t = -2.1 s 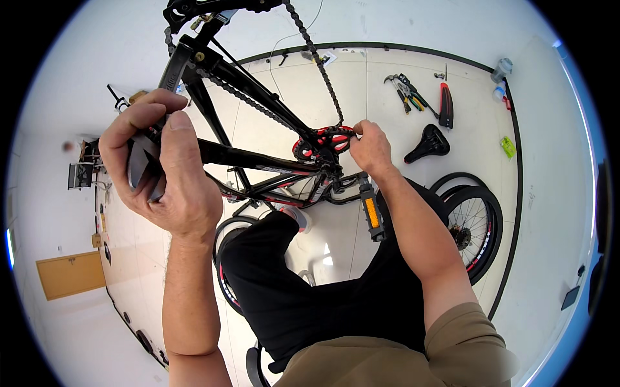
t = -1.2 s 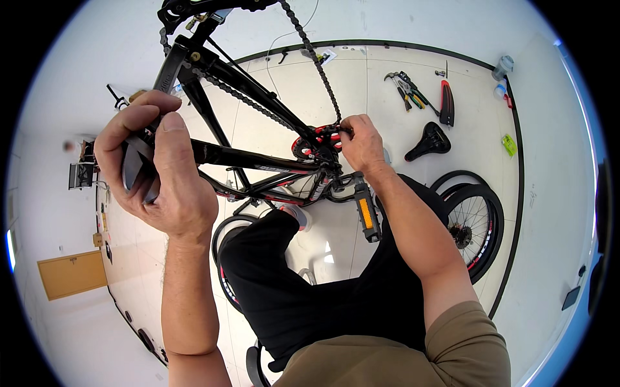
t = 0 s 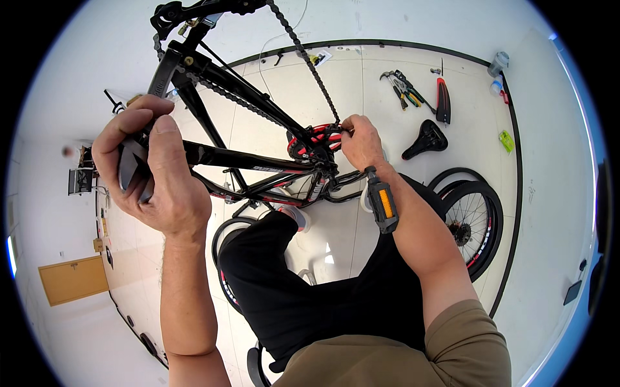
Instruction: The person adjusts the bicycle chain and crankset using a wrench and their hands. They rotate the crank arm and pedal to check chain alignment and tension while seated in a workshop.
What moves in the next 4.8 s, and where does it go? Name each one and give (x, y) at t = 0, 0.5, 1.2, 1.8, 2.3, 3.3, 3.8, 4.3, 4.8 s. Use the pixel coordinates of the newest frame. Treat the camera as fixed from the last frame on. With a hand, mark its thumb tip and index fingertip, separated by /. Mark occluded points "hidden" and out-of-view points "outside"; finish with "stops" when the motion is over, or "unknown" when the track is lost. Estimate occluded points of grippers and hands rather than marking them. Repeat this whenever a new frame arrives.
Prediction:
black bicycle frame: (271, 164) (270, 167) (237, 219) (244, 221) (245, 218) (235, 215) (241, 205) (241, 208) (240, 199)
adjustable wrench: (151, 112) (151, 114) (189, 104) (197, 99) (190, 99) (183, 108) (170, 117) (180, 116) (186, 113)
bicycle chain: (314, 71) (316, 70) (222, 94) (212, 73) (219, 77) (216, 85) (233, 121) (225, 105) (214, 81)
black pedal with orange reflector: (383, 204) (381, 209) (400, 184) (366, 187) (334, 204) (262, 256) (258, 250) (257, 249) (255, 245)
red and black crankset: (317, 141) (319, 141) (246, 202) (326, 142) (253, 203) (245, 200) (245, 188) (242, 191) (243, 185)
left hand: (163, 121)/(140, 114) (166, 117)/(146, 111) (197, 90)/(179, 80) (208, 91)/(178, 71) (203, 91)/(167, 75) (194, 92)/(166, 83) (188, 94)/(165, 89) (185, 93)/(164, 86) (191, 90)/(166, 84)
right hand: (345, 133)/(345, 126) (350, 130)/(348, 125) (388, 161)/(370, 158) (377, 171)/(361, 167) (336, 203)/(320, 219) (302, 209)/(301, 179) (273, 180)/(288, 151) (275, 176)/(285, 155) (286, 157)/(288, 138)

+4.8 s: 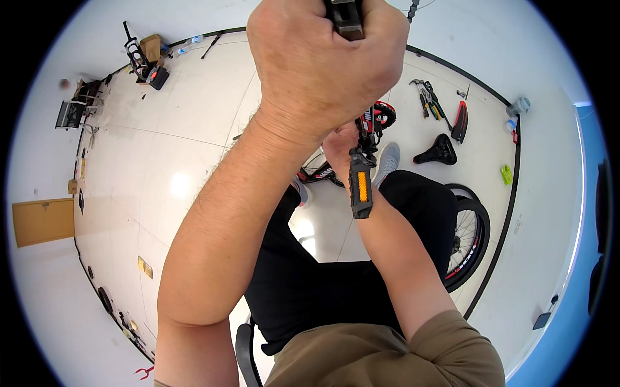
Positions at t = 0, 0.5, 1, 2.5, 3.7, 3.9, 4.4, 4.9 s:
black bicycle frame: (360, 131) (360, 125) (362, 127) (340, 138) (331, 144) (333, 147) (348, 151) (390, 106)
adjustable wrench: (346, 15) (341, 13) (335, 7) (367, 9) outside outside (338, 5) outside
bicycle chain: (412, 12) (407, 13) (409, 30) outside hidden hidden (404, 34) (437, 40)
black pedal with orange reflector: (360, 189) (360, 184) (377, 184) (359, 188) (363, 188) (362, 192) (380, 196) (425, 183)
red and black crankset: (374, 117) (372, 113) (378, 112) (352, 126) (347, 127) (345, 130) (362, 125) (359, 119)
left hand: (364, 1)/outside outside outside outside outside outside (363, 3)/outside (307, 10)/outside
right hand: (324, 123)/(328, 106) (318, 131)/(329, 107) (316, 146)/(326, 119) (323, 137)/(345, 102) (337, 168)/(335, 154) (352, 170)/(351, 156) (410, 149)/(411, 140) (375, 111)/(373, 99)

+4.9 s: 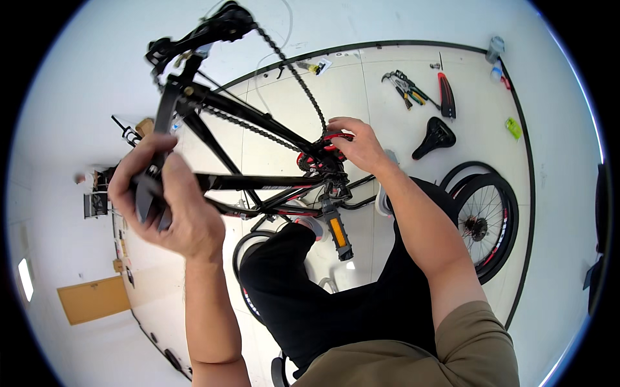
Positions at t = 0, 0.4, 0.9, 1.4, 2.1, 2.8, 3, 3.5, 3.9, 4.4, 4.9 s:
black bicycle frame: (276, 180) (288, 175) stops
red and black crankset: (325, 153) (332, 143) (338, 142) (337, 141) (334, 142) (325, 146) (328, 146) (328, 145) (328, 146) (330, 144) (332, 142)
left hand: (170, 156)/(142, 148) (159, 174)/(131, 166) (158, 178)/(134, 165) (158, 174)/(130, 163) (157, 175)/(133, 161) (157, 175)/(132, 161) (158, 175)/(131, 158) (156, 173)/(131, 159) (154, 171)/(128, 160) stops
right hand: (336, 139)/(331, 127) (319, 140)/(316, 138) (323, 130)/(321, 130) (323, 131)/(319, 129) (321, 140)/(312, 132) (317, 141)/(312, 137) (322, 137)/(317, 136) (327, 141)/(322, 141) (327, 144)/(321, 140) (333, 143)/(325, 142) (342, 136)/(335, 134)

